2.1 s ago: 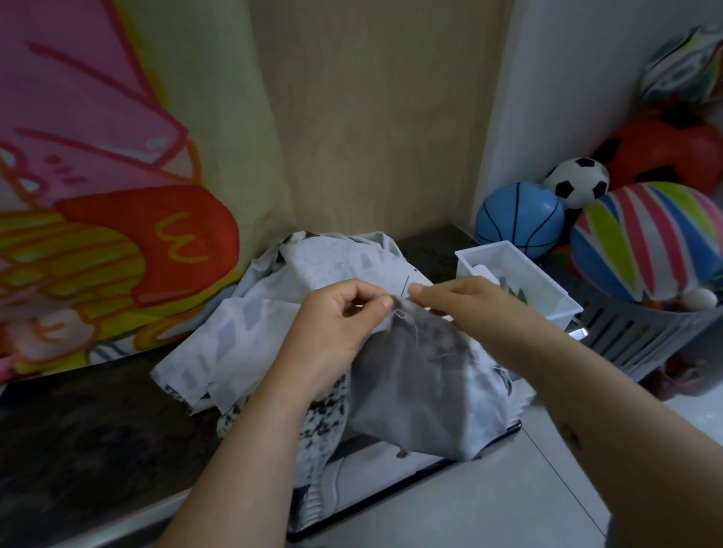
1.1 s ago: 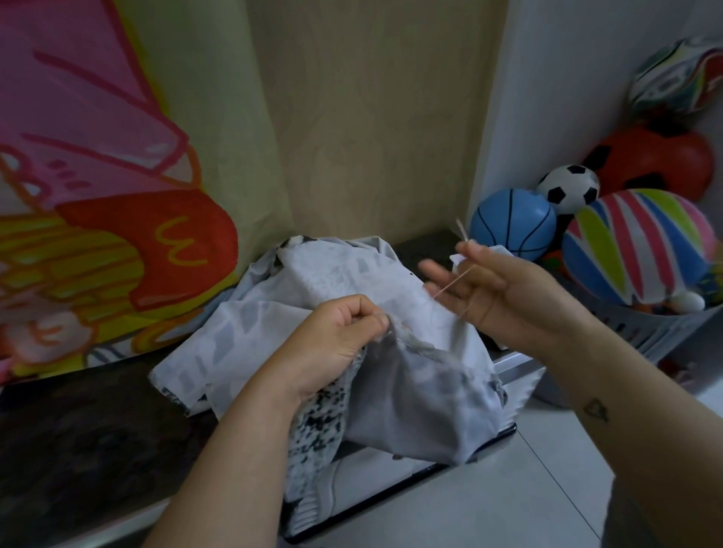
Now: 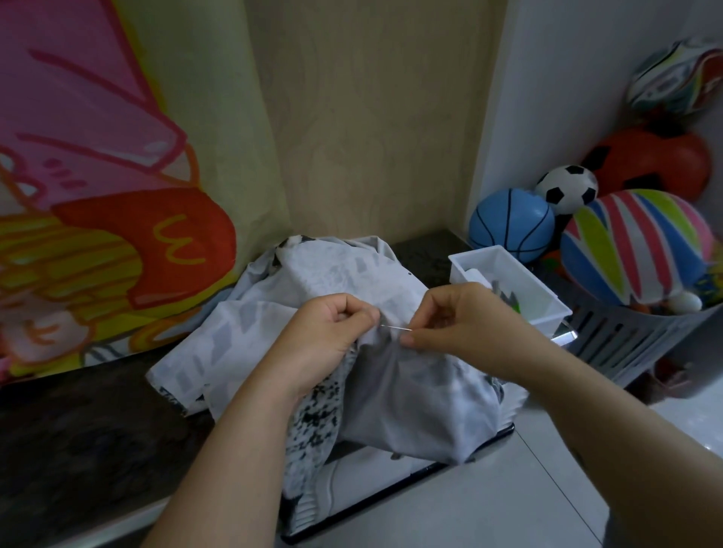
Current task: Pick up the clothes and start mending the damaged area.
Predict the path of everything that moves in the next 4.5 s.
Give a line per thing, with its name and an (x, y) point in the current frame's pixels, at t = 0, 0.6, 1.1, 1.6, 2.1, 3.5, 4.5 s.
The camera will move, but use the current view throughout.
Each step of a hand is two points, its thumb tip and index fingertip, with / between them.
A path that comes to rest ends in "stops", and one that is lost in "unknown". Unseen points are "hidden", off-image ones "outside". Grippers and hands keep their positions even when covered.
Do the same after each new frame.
sewing needle with white thread: (398, 329) (416, 310) (402, 326) (412, 306) (400, 330) (399, 333) (369, 311)
left hand: (379, 309)/(382, 320) (396, 333)/(399, 339) (394, 343)/(397, 342) (392, 342)/(395, 346) (382, 326)/(386, 331) (387, 337)/(389, 340) (368, 309)/(376, 317)
right hand: (397, 338)/(409, 338) (421, 316)/(413, 316) (409, 350)/(412, 349) (414, 325)/(419, 327) (403, 347)/(414, 341) (404, 335)/(399, 337) (387, 319)/(366, 309)

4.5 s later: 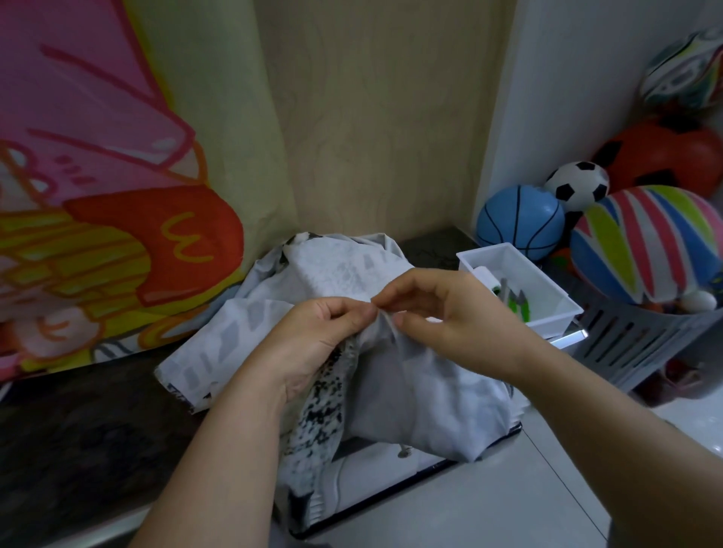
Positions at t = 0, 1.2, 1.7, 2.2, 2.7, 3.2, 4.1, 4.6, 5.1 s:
sewing needle with white thread: (378, 308) (428, 250) (441, 256) (430, 267) (396, 326) (410, 263) (426, 311) (437, 304) (408, 334)
left hand: (377, 307)/(385, 315) (390, 302)/(403, 315) (390, 301)/(400, 313) (385, 307)/(394, 320) (382, 303)/(387, 314) (379, 305)/(388, 317) (392, 324)/(393, 327) (397, 328)/(400, 331) (394, 331)/(395, 329)
right hand: (397, 317)/(375, 307) (410, 263)/(401, 269) (420, 275)/(419, 281) (424, 260)/(422, 274) (405, 337)/(406, 338) (401, 265)/(413, 279) (415, 321)/(433, 322) (428, 301)/(418, 324) (417, 369)/(410, 367)

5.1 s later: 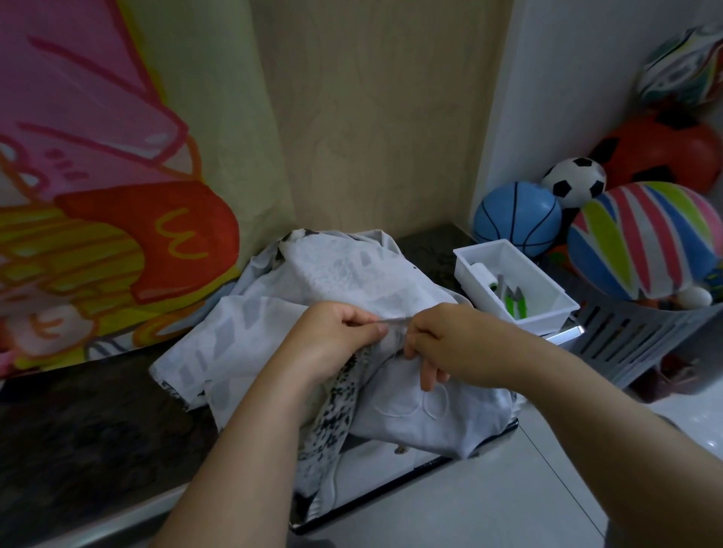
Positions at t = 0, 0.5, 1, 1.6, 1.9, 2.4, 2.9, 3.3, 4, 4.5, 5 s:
sewing needle with white thread: (404, 330) (400, 335) (391, 312) (392, 276) (413, 285) (419, 285) (489, 223) (502, 261) (423, 291) (435, 328) (404, 320)
left hand: (390, 327)/(391, 325) (386, 315)/(386, 317) (376, 299)/(382, 299) (384, 292)/(390, 289) (393, 308)/(403, 306) (391, 309)/(399, 311) (383, 313)/(392, 314) (381, 315)/(390, 316) (381, 307)/(388, 309) (396, 326)/(401, 328) (393, 326)/(398, 330)
right hand: (413, 365)/(406, 363) (406, 348)/(407, 361) (393, 309)/(397, 309) (403, 274)/(404, 287) (404, 285)/(393, 301) (405, 298)/(409, 310) (493, 215)/(492, 219) (508, 246)/(502, 247) (416, 303)/(422, 306) (433, 341)/(444, 337) (423, 313)/(407, 317)

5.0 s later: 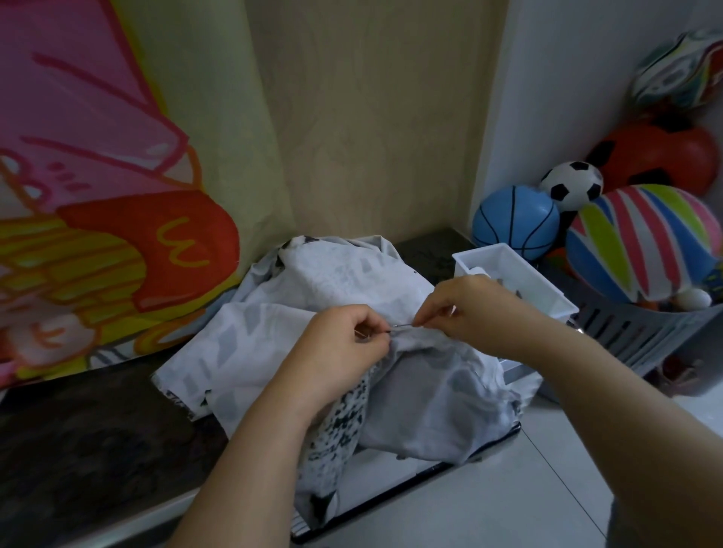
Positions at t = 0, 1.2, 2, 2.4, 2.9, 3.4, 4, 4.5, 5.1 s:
light gray patterned garment: (384, 366) (384, 364) (384, 357) (385, 353) (384, 353) (380, 356) (380, 355) (373, 356) (371, 354)
sewing needle with white thread: (403, 325) (399, 324) (388, 306) (397, 299) (391, 306) (398, 300) (406, 293) (455, 252) (433, 260)
left hand: (393, 332)/(397, 335) (393, 331)/(399, 331) (390, 313)/(399, 312) (392, 303)/(398, 305) (394, 303)/(400, 306) (378, 312)/(381, 315) (382, 309)/(386, 313) (356, 307)/(364, 316) (360, 297)/(367, 299)
right hand: (423, 318)/(406, 322) (416, 316)/(399, 325) (387, 311)/(386, 308) (400, 295)/(410, 281) (391, 313)/(386, 310) (517, 209)/(524, 198) (392, 302)/(407, 313) (410, 284)/(422, 287) (394, 297)/(396, 295)

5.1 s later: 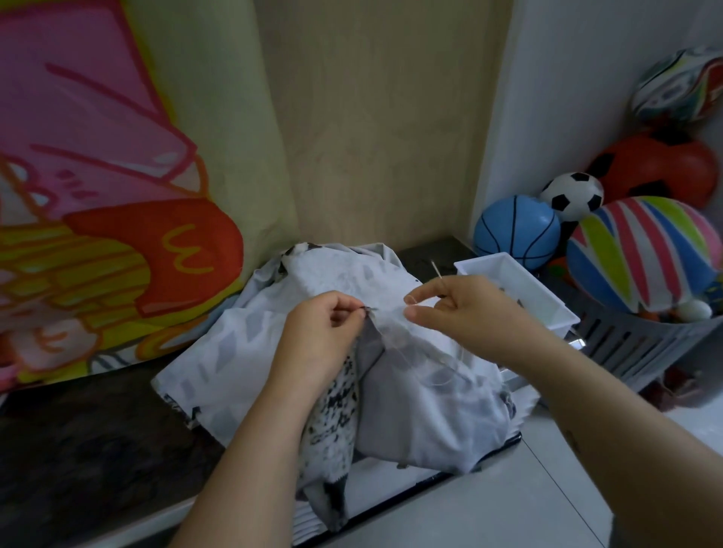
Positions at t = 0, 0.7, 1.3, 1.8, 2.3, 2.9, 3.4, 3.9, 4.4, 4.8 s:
light gray patterned garment: (374, 363) (388, 353) (371, 359) (373, 366) (401, 378) (390, 356) (361, 344) (369, 358) (388, 363) (378, 361)
sewing needle with white thread: (436, 270) (437, 258) (417, 263) (414, 286) (398, 247) (389, 256) (422, 237) (405, 277) (407, 275) (415, 272)
left hand: (363, 305)/(370, 308) (372, 325)/(381, 303) (340, 331)/(353, 332) (355, 325)/(363, 334) (415, 332)/(380, 339) (356, 317)/(346, 343) (246, 294)/(268, 276) (323, 382)/(281, 338) (386, 324)/(371, 329) (381, 322)/(384, 323)
right hand: (398, 307)/(399, 305) (418, 285)/(421, 292) (396, 303)/(408, 301) (400, 330)/(418, 321) (390, 286)/(398, 285) (367, 298)/(383, 298) (407, 263)/(414, 272) (389, 314)/(402, 314) (386, 312)/(402, 311) (391, 313)/(409, 310)

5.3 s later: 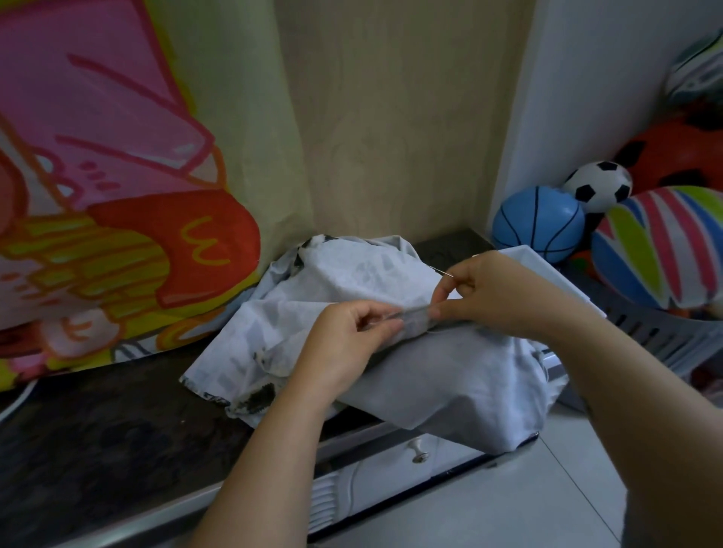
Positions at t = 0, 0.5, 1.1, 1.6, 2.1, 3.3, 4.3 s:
sewing needle with white thread: (444, 273) (416, 302) (411, 302) (435, 298) (439, 268) (409, 324) (409, 303)
left hand: (403, 317)/(404, 308) (397, 304)/(402, 320) (394, 307)/(395, 327) (389, 307)/(393, 318) (393, 310)/(396, 324) (406, 311)/(407, 325) (403, 303)/(407, 318)
right hand: (419, 310)/(433, 310) (407, 320)/(418, 322) (404, 328)/(413, 333) (417, 317)/(428, 315) (454, 263)/(442, 289) (414, 324)/(409, 348) (402, 294)/(398, 308)

